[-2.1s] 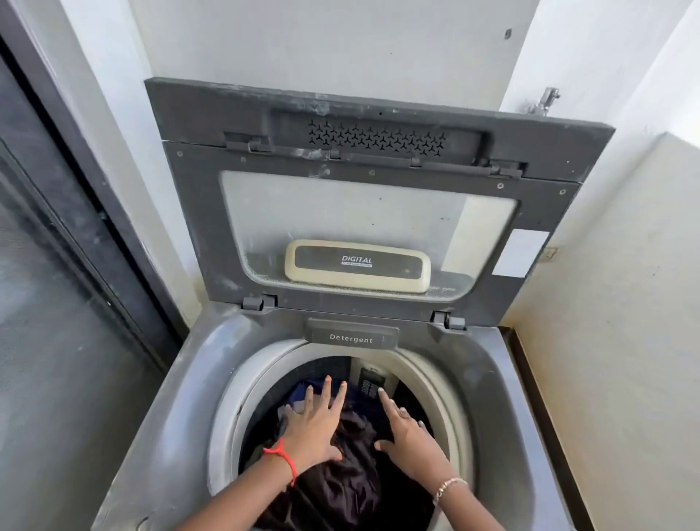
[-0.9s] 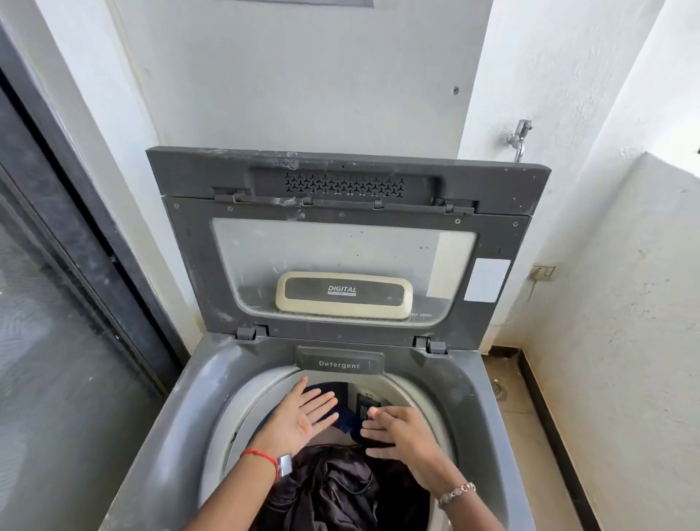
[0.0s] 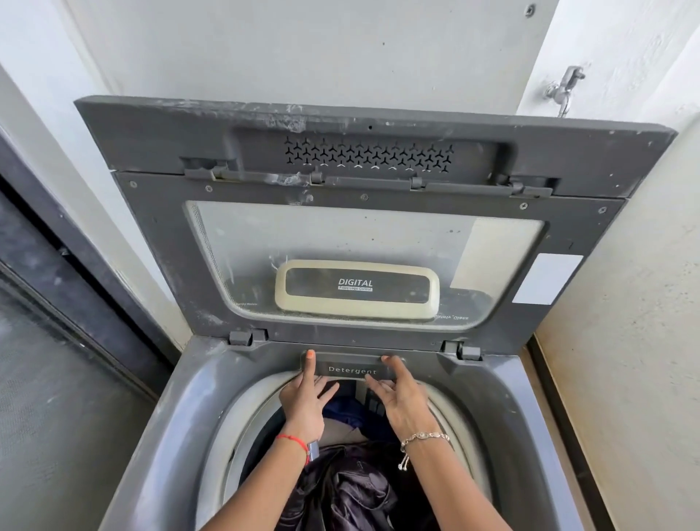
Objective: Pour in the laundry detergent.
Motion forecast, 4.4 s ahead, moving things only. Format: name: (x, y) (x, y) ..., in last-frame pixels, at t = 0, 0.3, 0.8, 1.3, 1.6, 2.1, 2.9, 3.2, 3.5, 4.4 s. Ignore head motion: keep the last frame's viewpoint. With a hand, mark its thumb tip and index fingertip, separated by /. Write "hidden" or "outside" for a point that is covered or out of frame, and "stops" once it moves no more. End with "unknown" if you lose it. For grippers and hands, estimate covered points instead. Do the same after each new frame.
grey detergent drawer: (352, 367) (352, 370) (351, 386) (342, 380) stops
orange Surf Excel detergent packet: hidden hidden hidden hidden outside outside hidden hidden outside (397, 373)
left hand: (314, 354)/(320, 366) (315, 354)/(321, 371) (311, 390)/(313, 404) (374, 412)/(366, 430) outside unknown
right hand: (377, 362)/(384, 366) (381, 364)/(381, 369) (383, 399)/(381, 406) (509, 462)/(491, 459) outside unknown

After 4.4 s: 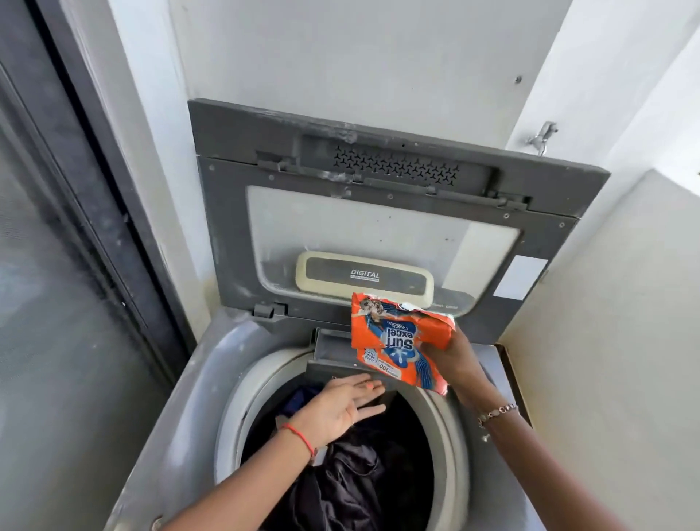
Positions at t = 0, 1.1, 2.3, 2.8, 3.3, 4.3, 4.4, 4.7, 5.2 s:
grey detergent drawer: (337, 353) (337, 353) (337, 353) (337, 353) (337, 353) (337, 353) (337, 353) (354, 361) (354, 352)
orange Surf Excel detergent packet: (400, 340) (426, 330) outside outside outside hidden hidden hidden hidden
left hand: (370, 396)/(373, 381) (416, 401)/(422, 390) outside outside outside (372, 373)/(340, 315) (347, 381)/(316, 327) (314, 371)/(304, 355) (318, 352)/(318, 354)
right hand: (418, 346)/(420, 324) (439, 331)/(444, 319) outside outside outside (392, 374)/(417, 342) (380, 381)/(408, 351) (400, 389)/(398, 382) (401, 360)/(401, 371)

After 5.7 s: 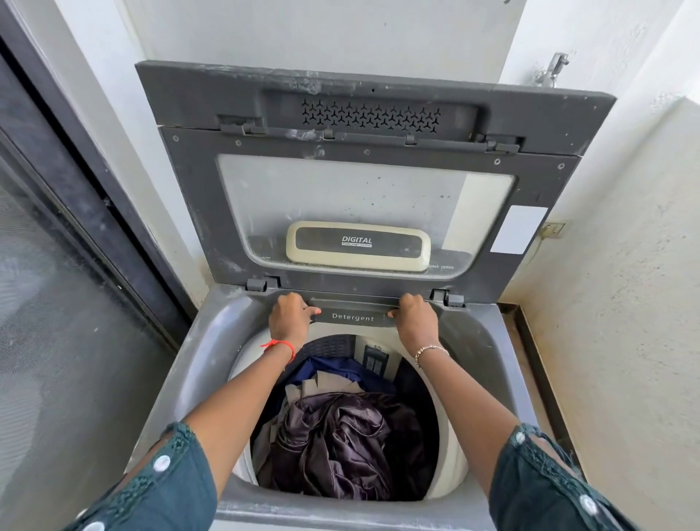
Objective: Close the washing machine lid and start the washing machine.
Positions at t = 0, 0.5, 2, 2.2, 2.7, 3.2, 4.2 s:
washing machine lid with glass window: (363, 195) (363, 195) (354, 338) (351, 370) (349, 384) (348, 386) (348, 391)
left hand: (318, 309)/(309, 322) (370, 154)/(341, 65) (303, 427)/(317, 341) (301, 516)/(329, 426) outside/(324, 469) (302, 515)/(325, 458) outside/(329, 454)
right hand: (397, 307)/(405, 312) (398, 128)/(414, 82) (401, 451)/(388, 354) (389, 530)/(388, 393) (382, 526)/(372, 428) (368, 517)/(368, 435) (370, 513)/(380, 429)

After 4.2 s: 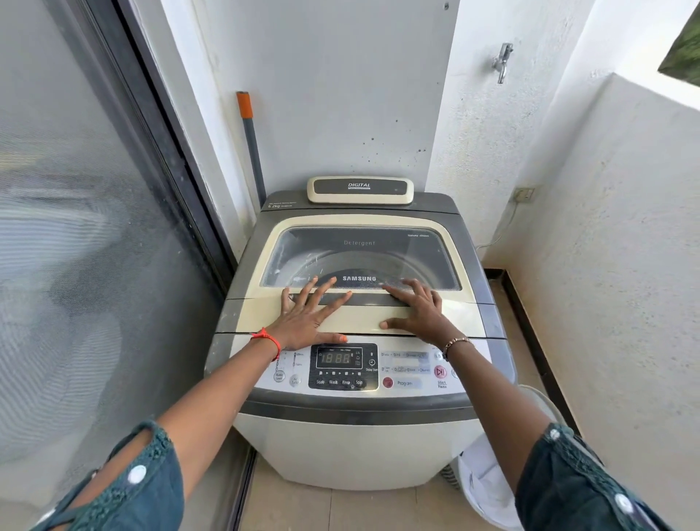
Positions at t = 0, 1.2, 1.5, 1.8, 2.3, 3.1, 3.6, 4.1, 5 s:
left hand: (349, 339)/(350, 290) (351, 327)/(350, 290) (348, 324)/(349, 289) stops
right hand: (378, 325)/(382, 282) (455, 370)/(463, 309) (455, 372)/(463, 308) (454, 373)/(462, 307) (450, 374)/(461, 305) (431, 360)/(465, 302) (432, 369)/(461, 304) (350, 380)/(394, 305) (326, 378)/(378, 299)

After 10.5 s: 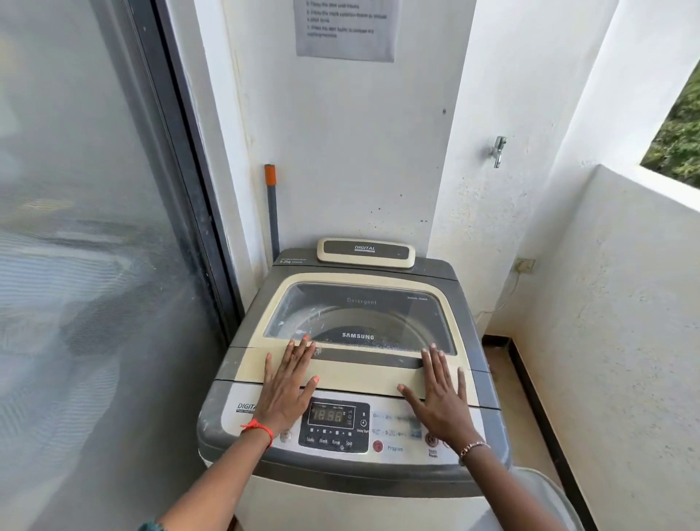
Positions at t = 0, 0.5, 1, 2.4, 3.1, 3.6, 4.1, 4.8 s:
right hand: (407, 388)/(432, 346) (395, 379)/(421, 346) stops

